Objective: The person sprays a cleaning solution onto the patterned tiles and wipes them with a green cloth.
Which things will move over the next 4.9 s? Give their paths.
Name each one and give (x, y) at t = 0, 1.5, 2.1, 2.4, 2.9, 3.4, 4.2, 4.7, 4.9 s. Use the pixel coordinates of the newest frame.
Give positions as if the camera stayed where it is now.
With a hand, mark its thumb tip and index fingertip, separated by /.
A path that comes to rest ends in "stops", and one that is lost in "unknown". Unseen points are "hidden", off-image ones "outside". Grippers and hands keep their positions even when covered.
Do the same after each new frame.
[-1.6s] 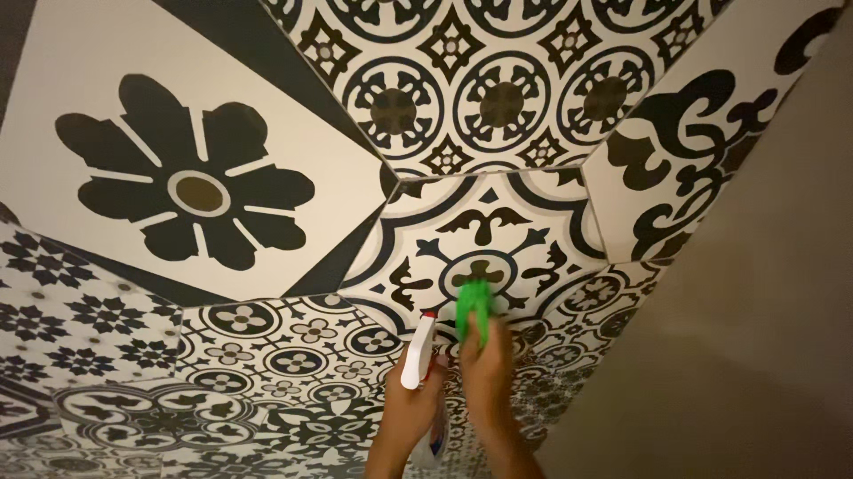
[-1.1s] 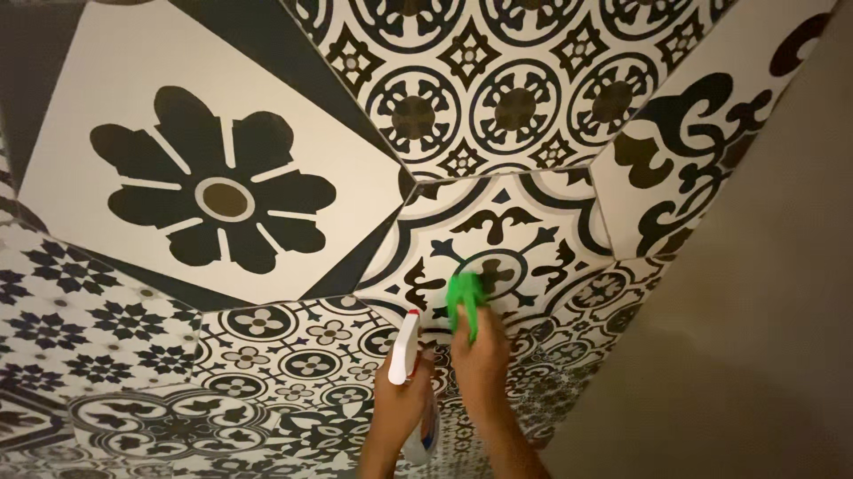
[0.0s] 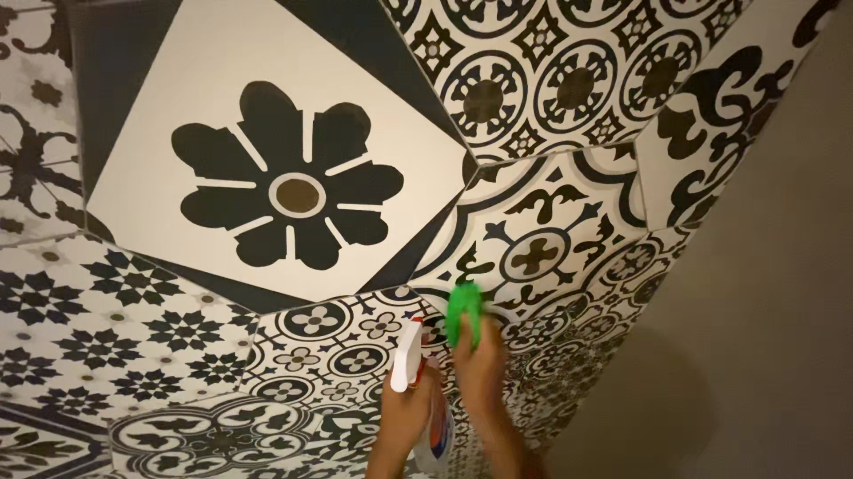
spray bottle with white trigger head: (414, 370) (490, 466) (541, 462) (485, 414) (448, 411) (442, 413) (422, 436) (406, 443) (408, 442)
green scrub brush: (464, 311) outside outside (554, 441) (478, 374) (471, 375) (450, 377) (436, 399) (441, 389)
left hand: (432, 368)/(434, 366) (503, 458)/(495, 445) (553, 452)/(556, 454) (500, 404)/(494, 408) (468, 414)/(457, 400) (458, 417)/(448, 392) (432, 440)/(432, 427) (419, 439)/(417, 430) (421, 440)/(421, 433)
right hand: (466, 324)/(464, 318) outside outside (561, 447)/(565, 458) (470, 383)/(480, 388) (469, 377)/(477, 391) (445, 384)/(453, 395) (432, 412)/(436, 405) (439, 396)/(441, 388)

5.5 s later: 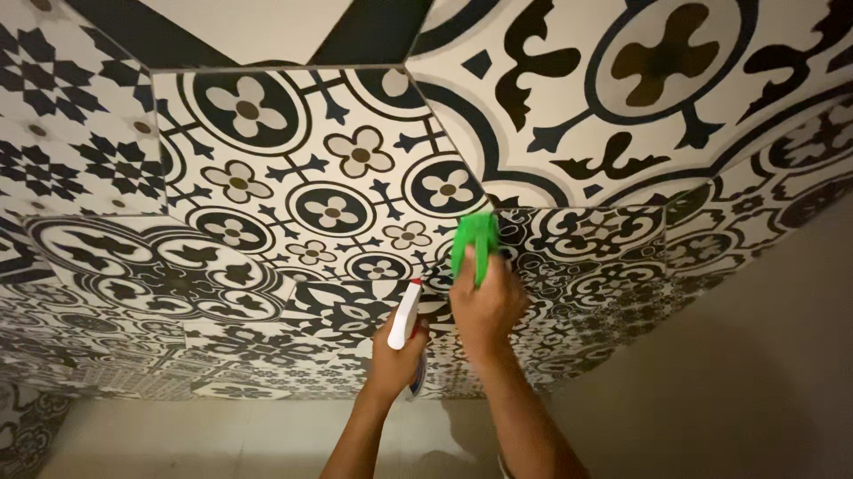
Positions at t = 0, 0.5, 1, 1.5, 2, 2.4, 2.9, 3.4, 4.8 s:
spray bottle with white trigger head: (407, 330) (424, 320) (436, 316) (453, 314) (482, 310) (501, 309) (517, 309) (532, 309) (560, 362)
green scrub brush: (475, 245) (483, 248) (499, 247) (524, 236) (556, 231) (575, 258) (615, 244) (631, 244) (649, 267)
left hand: (425, 325)/(419, 329) (442, 323)/(441, 313) (452, 320)/(452, 318) (473, 309)/(466, 318) (499, 311)/(497, 312) (521, 309)/(512, 317) (535, 317)/(532, 317) (550, 316)/(550, 311) (578, 369)/(574, 351)
right hand: (471, 250)/(471, 265) (477, 258)/(476, 266) (492, 255)/(492, 259) (516, 242)/(517, 257) (549, 239)/(548, 251) (576, 264)/(578, 259) (617, 248)/(613, 256) (633, 251)/(628, 260) (645, 294)/(654, 274)

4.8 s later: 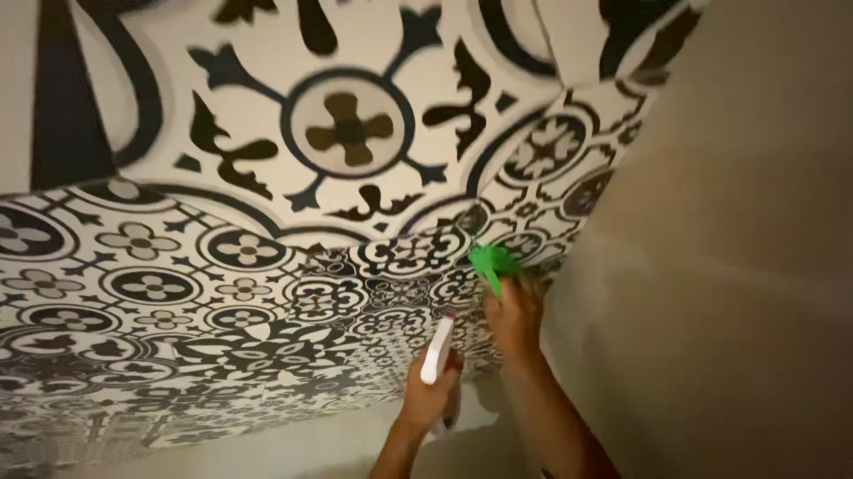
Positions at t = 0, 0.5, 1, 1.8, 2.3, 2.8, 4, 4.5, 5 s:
spray bottle with white trigger head: (439, 365) (442, 428) (450, 349) (423, 349) (416, 345) (403, 350) (364, 351) (351, 355) (344, 365)
green scrub brush: (494, 266) (516, 467) (509, 355) (472, 283) (466, 275) (445, 287) (404, 324) (383, 330) (375, 332)
left hand: (454, 368)/(452, 351) (459, 423)/(462, 418) (463, 355)/(465, 337) (436, 354)/(432, 327) (428, 347)/(425, 321) (417, 347)/(416, 327) (377, 351)/(373, 333) (366, 353)/(358, 337) (358, 358)/(352, 344)
right hand: (497, 290)/(497, 272) (512, 464)/(512, 452) (515, 361)/(531, 362) (482, 281)/(481, 280) (474, 273)/(469, 272) (453, 285)/(447, 287) (404, 327)/(399, 330) (381, 336)/(377, 339) (373, 336)/(368, 340)

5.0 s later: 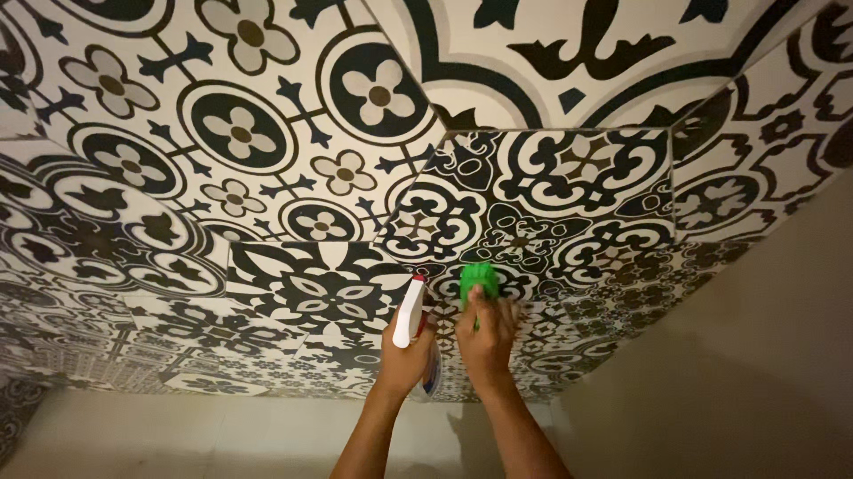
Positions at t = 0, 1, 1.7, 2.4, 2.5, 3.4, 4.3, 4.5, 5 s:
spray bottle with white trigger head: (413, 327) (386, 352) (438, 378) (423, 341) (413, 337) (410, 334) (415, 341) stops
green scrub brush: (478, 285) (453, 299) (524, 337) (504, 329) (485, 318) (460, 325) (478, 315) stops
left hand: (431, 323)/(426, 305) (401, 349)/(403, 341) (456, 376)/(449, 365) (446, 343)/(438, 321) (425, 329)/(418, 306) (419, 318)/(416, 301) (429, 328)/(406, 306) (434, 330)/(414, 306) (438, 335)/(417, 309)
right hand: (474, 290)/(469, 291) (443, 316)/(429, 310) (529, 337)/(533, 333) (502, 334)/(501, 336) (480, 323)/(477, 326) (451, 331)/(444, 328) (467, 318)/(465, 315) stops

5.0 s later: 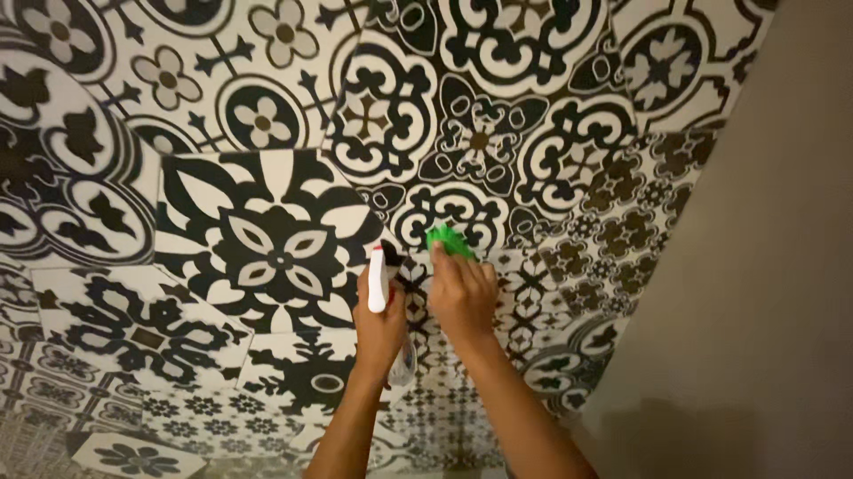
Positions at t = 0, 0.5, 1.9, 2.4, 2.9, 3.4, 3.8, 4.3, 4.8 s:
spray bottle with white trigger head: (385, 302) (385, 301) (387, 305) (386, 306) (406, 340) outside outside (531, 391) (495, 371)
green scrub brush: (450, 242) (436, 223) (502, 245) (539, 244) (479, 397) outside outside outside outside
left hand: (404, 288)/(379, 264) (404, 290)/(378, 263) (404, 292)/(379, 265) (406, 293)/(379, 267) (427, 339)/(401, 310) outside outside (556, 384)/(547, 386) (520, 364)/(511, 358)
right hand: (437, 253)/(432, 247) (424, 237)/(418, 224) (496, 252)/(497, 248) (534, 248)/(533, 245) (484, 405)/(479, 388) outside outside outside outside

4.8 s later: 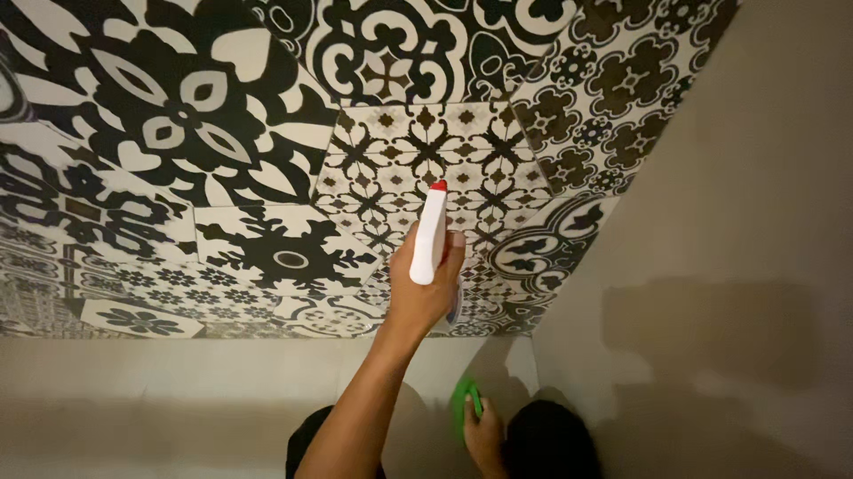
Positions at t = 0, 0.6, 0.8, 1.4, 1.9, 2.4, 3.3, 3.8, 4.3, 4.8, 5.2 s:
spray bottle with white trigger head: (433, 246) (335, 219) (308, 208) (312, 202) (320, 202) (319, 203) (348, 205) stops
green scrub brush: (467, 403) (469, 372) (483, 307) (493, 156) (491, 152) (493, 148) (495, 131) (498, 116) (477, 128) (475, 125) (458, 126)
left hand: (462, 239)/(454, 232) (367, 213)/(328, 177) (330, 197)/(260, 143) (327, 207)/(280, 159) (330, 210)/(286, 163) (335, 205)/(289, 161) (368, 204)/(352, 194) stops
right hand: (468, 396)/(468, 407) (472, 370)/(483, 367) (495, 298)/(510, 294) (498, 166)/(506, 153) (492, 160)/(496, 149) (495, 158)/(502, 148) (507, 132)/(516, 124) (506, 119)/(516, 109) (480, 138)/(488, 130) (481, 129)/(491, 120) (463, 129)/(472, 118)

